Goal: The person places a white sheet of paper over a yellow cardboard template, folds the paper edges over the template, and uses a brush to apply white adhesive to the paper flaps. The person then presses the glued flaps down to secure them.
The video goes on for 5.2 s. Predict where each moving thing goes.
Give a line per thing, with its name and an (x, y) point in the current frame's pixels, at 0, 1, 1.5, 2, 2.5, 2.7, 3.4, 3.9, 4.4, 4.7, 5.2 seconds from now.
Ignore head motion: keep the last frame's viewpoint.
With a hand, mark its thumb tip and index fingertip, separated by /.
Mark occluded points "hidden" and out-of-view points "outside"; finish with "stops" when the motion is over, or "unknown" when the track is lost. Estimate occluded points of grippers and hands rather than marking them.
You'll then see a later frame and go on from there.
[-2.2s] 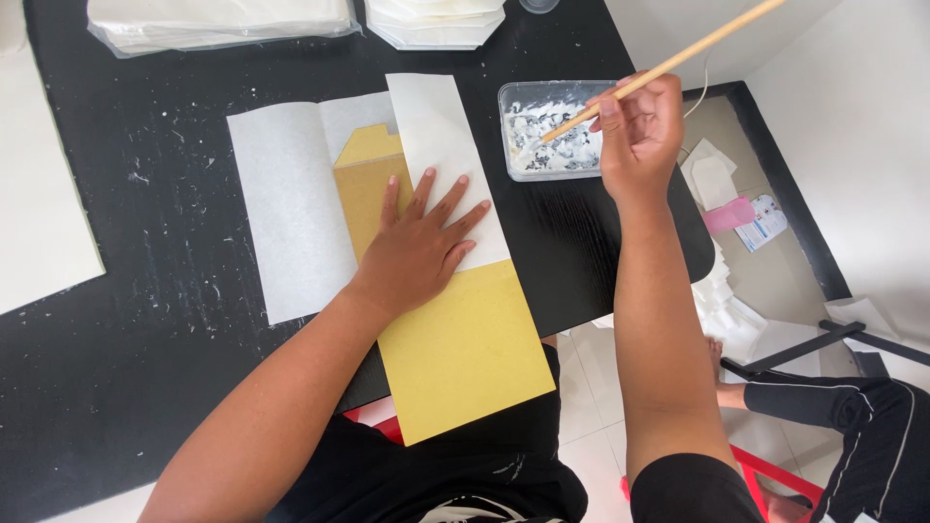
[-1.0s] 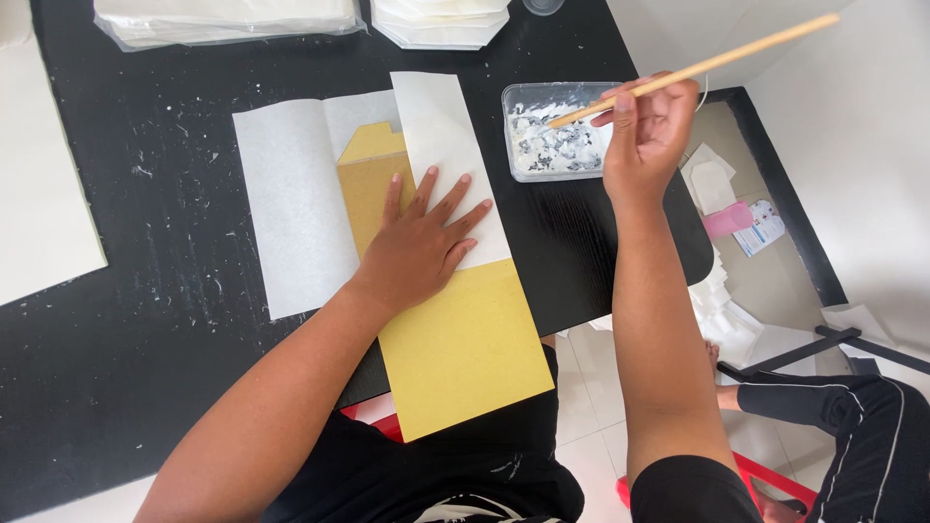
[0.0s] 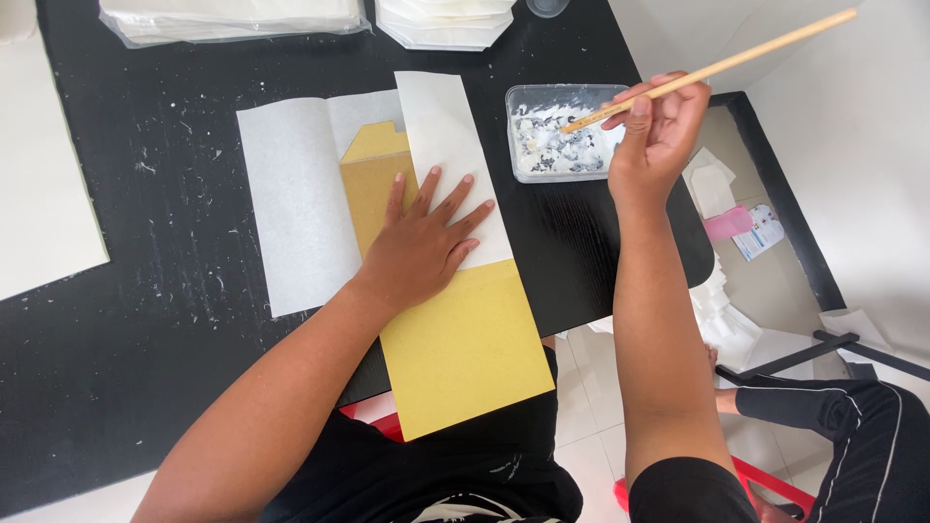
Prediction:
long wooden glue brush: (695, 77) (715, 72) (699, 95) (458, 100) (330, 161) (332, 170) (338, 173) (338, 177) (341, 179) (339, 174) (333, 161)
left hand: (474, 243)/(492, 205) (477, 242)/(488, 204) (471, 225)/(435, 174) (471, 223)/(432, 168) (448, 235)/(414, 192) (444, 229)/(413, 194) (328, 234)/(334, 217) (308, 237)/(322, 216) (318, 222)/(322, 225) (309, 232)/(318, 216) (443, 230)/(414, 186)
right hand: (644, 94)/(653, 87) (669, 84)/(680, 93) (708, 87)/(714, 100) (499, 54)/(505, 34) (296, 194)/(307, 181) (295, 198)/(311, 184) (301, 206)/(310, 196) (302, 215)/(310, 201) (302, 228)/(305, 215) (305, 237)/(307, 221) (296, 189)/(303, 173)

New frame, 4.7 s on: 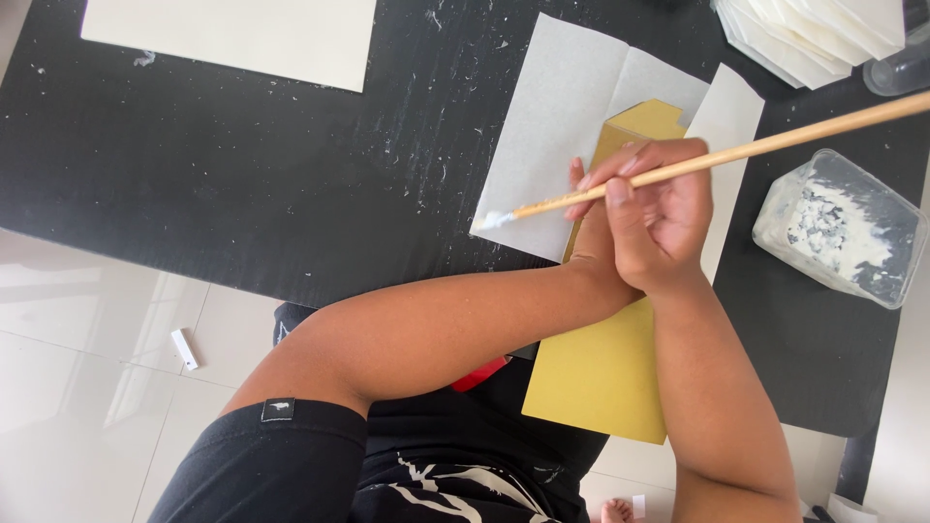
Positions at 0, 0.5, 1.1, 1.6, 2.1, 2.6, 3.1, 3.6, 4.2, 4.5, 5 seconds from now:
long wooden glue brush: (705, 163) (713, 147) (709, 167) (713, 148) (705, 142) (705, 141) (705, 146) (715, 142) (716, 141) (694, 145) (707, 145)
left hand: (583, 187)/(597, 176) (655, 246)/(655, 188) (641, 228)/(642, 182) (582, 181)/(592, 164) (658, 250)/(658, 187) (657, 249)/(655, 188) (602, 210)/(612, 170) (656, 251)/(653, 188) (656, 257)/(651, 196) (661, 249)/(653, 191) (600, 198)/(602, 178)
right hand: (605, 198)/(619, 185) (644, 150)/(659, 137) (620, 175)/(632, 153) (634, 155)/(645, 137) (626, 156)/(639, 138) (629, 157)/(642, 139) (628, 167)/(640, 146) (647, 156)/(660, 137) (653, 151)/(665, 133) (626, 165)/(638, 148) (629, 156)/(639, 143)

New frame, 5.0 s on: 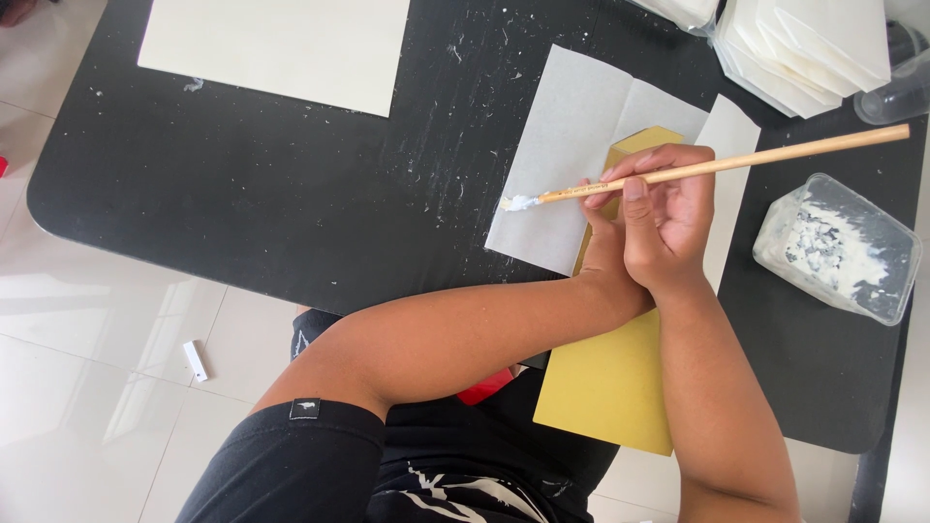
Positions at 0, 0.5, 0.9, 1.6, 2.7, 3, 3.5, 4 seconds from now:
long wooden glue brush: (705, 169) (691, 184) (724, 160) (713, 159) (700, 135) (697, 132) (701, 132) (711, 132)
left hand: (607, 217)/(609, 198) (590, 209)/(598, 214) (652, 267)/(651, 226) (653, 270)/(660, 208) (667, 264)/(671, 197) stops
right hand: (634, 178)/(644, 166) (632, 188)/(642, 174) (667, 169)/(676, 156) (647, 163)/(660, 153) (653, 134)/(667, 132) (657, 131)/(672, 132) (655, 131)/(670, 131) (665, 129)/(678, 131)

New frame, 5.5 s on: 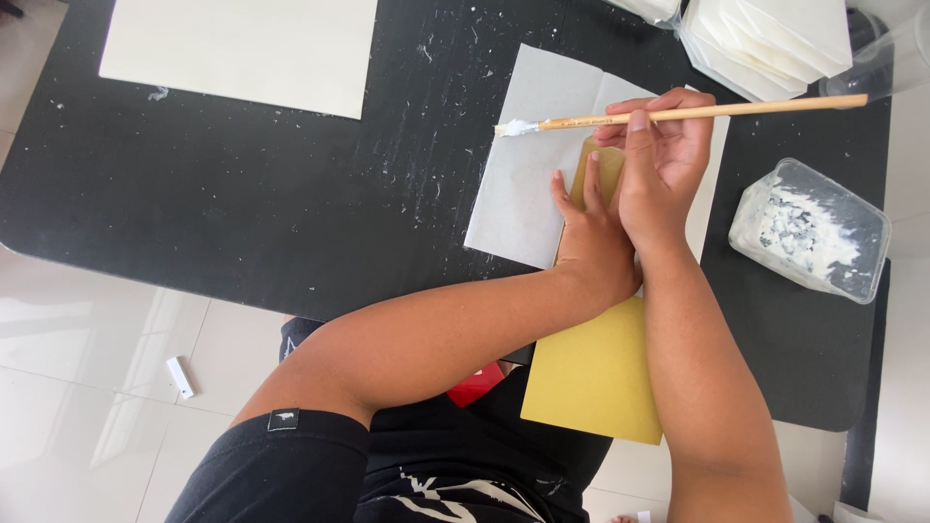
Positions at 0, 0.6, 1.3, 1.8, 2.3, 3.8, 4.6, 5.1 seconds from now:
long wooden glue brush: (682, 113) (627, 68) (588, 48) (585, 49) (585, 49) (817, 70) outside outside
right hand: (640, 111)/(652, 111) (674, 4)/(677, 7) (598, 2)/(602, 20) (607, 6)/(601, 24) (589, 13)/(593, 27) outside outside outside

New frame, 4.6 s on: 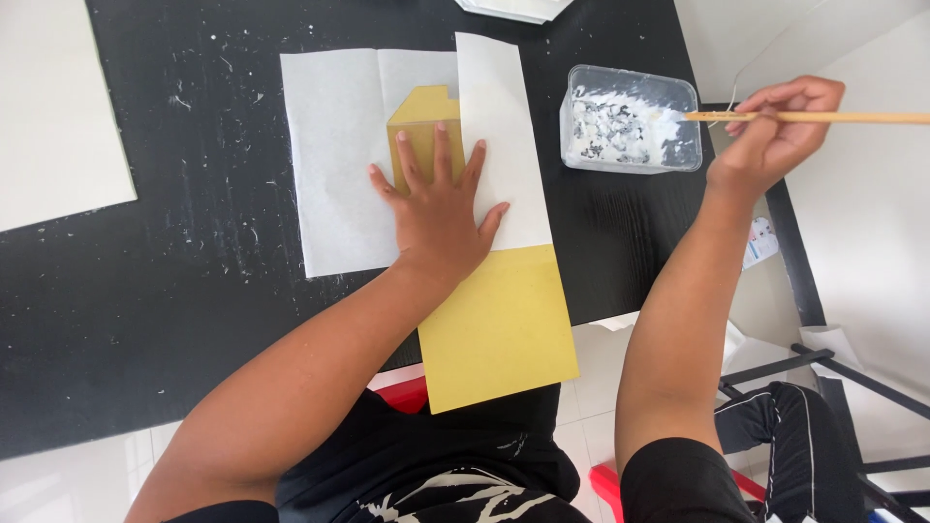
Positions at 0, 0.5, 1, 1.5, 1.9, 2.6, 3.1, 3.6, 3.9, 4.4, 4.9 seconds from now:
long wooden glue brush: (796, 116) (784, 106) (794, 112) (799, 129) (759, 103) (765, 103) (760, 102) (746, 98) (769, 96) (764, 89) (767, 88)
right hand: (767, 115)/(772, 100) (757, 112)/(760, 94) (778, 112)/(783, 97) (783, 122)/(791, 108) (703, 86)/(708, 89) (707, 89)/(715, 91) (701, 87)/(712, 87) (690, 88)/(700, 90) (741, 80)/(748, 81) (707, 86)/(718, 82) (721, 86)/(729, 84)

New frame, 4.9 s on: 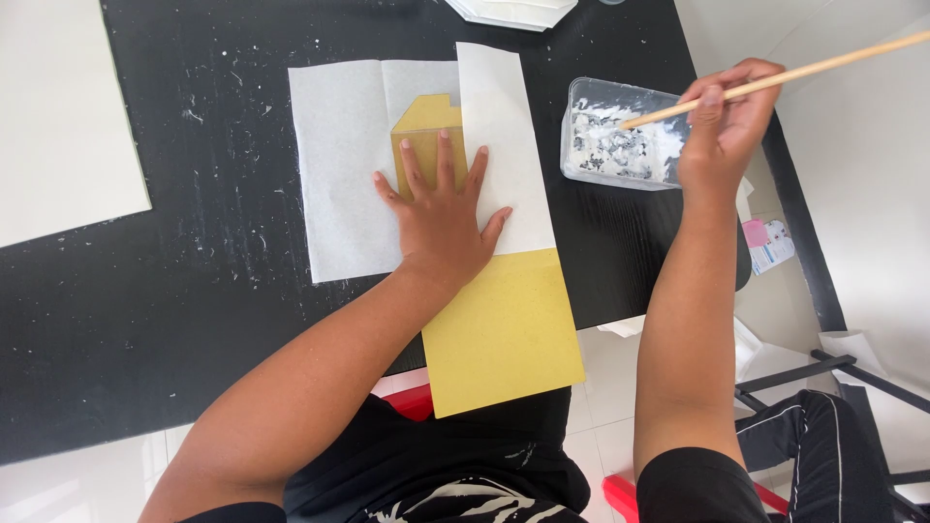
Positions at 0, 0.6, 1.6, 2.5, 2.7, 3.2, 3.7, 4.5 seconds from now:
long wooden glue brush: (763, 84) (773, 93) (743, 89) (756, 93) (745, 91) (756, 88) (770, 89) (771, 88)
right hand: (716, 84)/(725, 82) (785, 74)/(783, 75) (686, 88)/(706, 85) (719, 84)/(736, 86) (699, 90)/(719, 86) (739, 74)/(745, 81) (764, 72)/(766, 78) (756, 73)/(757, 79)

